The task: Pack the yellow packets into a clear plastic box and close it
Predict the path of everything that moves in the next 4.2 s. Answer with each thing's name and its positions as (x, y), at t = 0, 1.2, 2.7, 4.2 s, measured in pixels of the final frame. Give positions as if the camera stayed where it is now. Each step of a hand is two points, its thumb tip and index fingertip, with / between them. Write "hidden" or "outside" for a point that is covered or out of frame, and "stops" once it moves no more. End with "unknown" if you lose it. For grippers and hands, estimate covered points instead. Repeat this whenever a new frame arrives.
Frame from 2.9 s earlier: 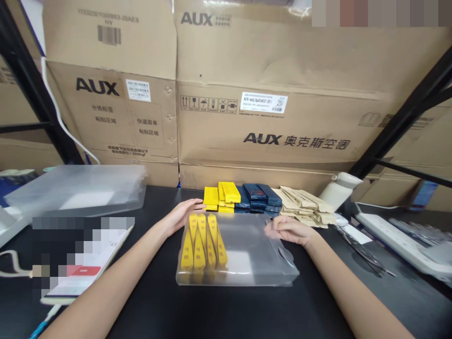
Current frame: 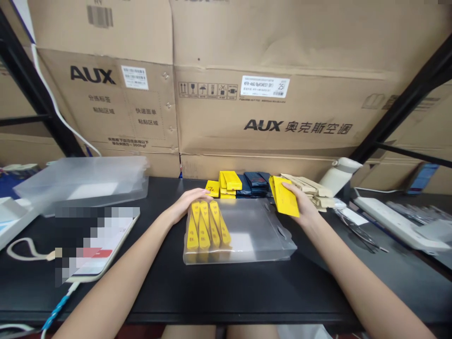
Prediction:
yellow packet: (284, 196) (294, 197) (287, 198) (289, 195)
left hand: (208, 192)/(210, 194) (210, 201)/(206, 198) stops
right hand: (280, 187)/(276, 182) (290, 180)/(278, 177) stops

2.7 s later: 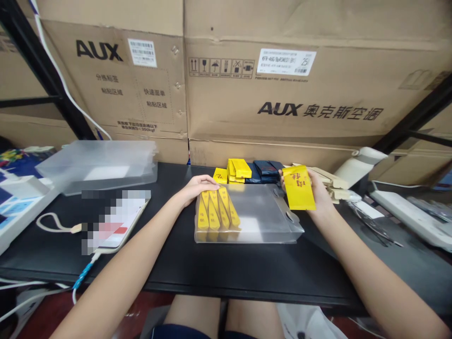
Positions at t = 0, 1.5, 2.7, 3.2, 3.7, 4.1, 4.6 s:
yellow packet: (299, 187) (301, 185) (310, 219) (301, 222) (275, 215) (271, 215) (269, 204)
right hand: (301, 168)/(284, 168) (303, 170)/(289, 165) (288, 201)/(288, 210) (293, 216)/(282, 214) (283, 208)/(272, 207) (283, 214)/(280, 214) (280, 201)/(281, 203)

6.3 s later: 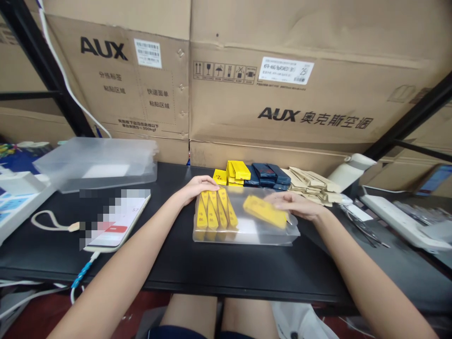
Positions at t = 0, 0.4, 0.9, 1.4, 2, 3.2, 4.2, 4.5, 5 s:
yellow packet: (266, 211) (254, 216) (254, 223) (244, 215) (241, 214) (235, 213) stops
clear plastic box: (245, 217) (245, 213) (249, 222) (250, 223) (251, 225) stops
right hand: (275, 208)/(265, 201) (272, 198)/(257, 197) (263, 223)/(248, 215) (252, 215)/(254, 218) (245, 212)/(236, 212) (248, 213)/(236, 197) (252, 216)/(237, 205) stops

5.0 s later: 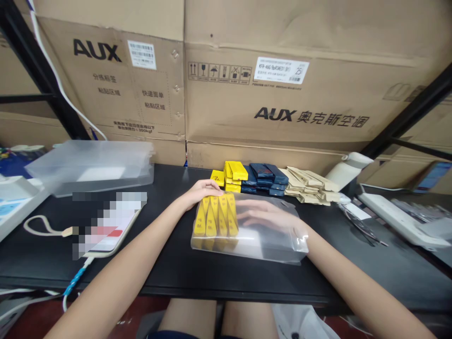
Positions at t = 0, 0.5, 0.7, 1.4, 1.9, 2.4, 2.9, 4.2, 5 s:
yellow packet: (218, 177) (218, 177) (218, 177) (218, 177) (218, 177) (218, 177) (218, 177) (203, 175) (201, 175)
clear plastic box: (248, 227) (248, 225) (247, 226) (242, 222) stops
left hand: (223, 193)/(219, 191) (223, 193)/(219, 190) (222, 193)/(218, 190) (218, 189)/(216, 187) (201, 168)/(202, 169) (207, 171)/(216, 179) (206, 173)/(214, 180) (192, 174)/(193, 176) (197, 181)/(190, 176)
right hand: (248, 213)/(233, 202) (248, 208)/(234, 199) (252, 206)/(238, 197) (278, 204)/(275, 210) (276, 204)/(277, 210) (276, 204)/(275, 210) (275, 203)/(273, 209) stops

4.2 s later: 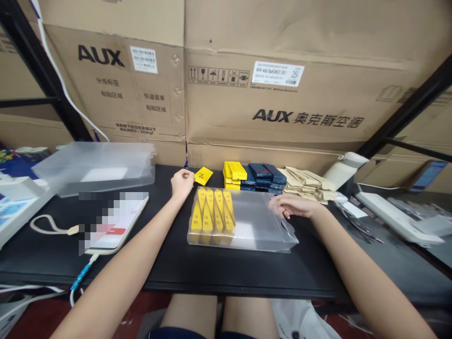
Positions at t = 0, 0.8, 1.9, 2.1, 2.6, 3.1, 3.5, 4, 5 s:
yellow packet: (203, 176) (201, 176) (240, 188) (240, 197) (243, 202) (243, 204) (245, 210) (246, 201) (273, 205)
left hand: (192, 175)/(193, 177) (197, 182)/(191, 177) (229, 194)/(220, 178) (231, 204)/(226, 186) (233, 200)/(231, 186) (235, 197)/(231, 189) (234, 202)/(234, 192) (230, 210)/(236, 183) (226, 194)/(222, 184)
right hand: (273, 204)/(269, 208) (273, 204)/(269, 208) (282, 184)/(269, 186) (275, 195)/(261, 190) (266, 203)/(270, 200) (265, 217)/(263, 205) (266, 222)/(254, 204) (264, 213)/(252, 192) (277, 189)/(278, 190)

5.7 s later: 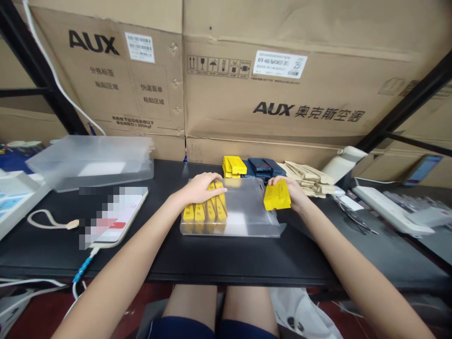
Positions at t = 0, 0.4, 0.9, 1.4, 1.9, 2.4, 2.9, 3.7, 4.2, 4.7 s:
yellow packet: (277, 195) (277, 190) (289, 190) (287, 193) (278, 202) (277, 198) (257, 211) (242, 196) (239, 210) (237, 212)
clear plastic box: (231, 207) (230, 209) (230, 208) (231, 209) (231, 209) (231, 210) (232, 211) (238, 211) (240, 214) (240, 217)
left hand: (227, 189)/(223, 180) (226, 190)/(224, 181) (226, 190)/(225, 181) (226, 189)/(225, 181) (227, 187)/(226, 179) (225, 181)/(225, 181) (223, 175)/(225, 176) (214, 183)/(216, 181) stops
right hand: (274, 184)/(277, 185) (278, 178)/(282, 181) (293, 174)/(294, 180) (291, 178)/(292, 183) (278, 188)/(278, 190) (285, 190)/(284, 188) (273, 205)/(267, 202) (259, 189)/(251, 189) (248, 199)/(243, 199) (245, 210)/(244, 200)

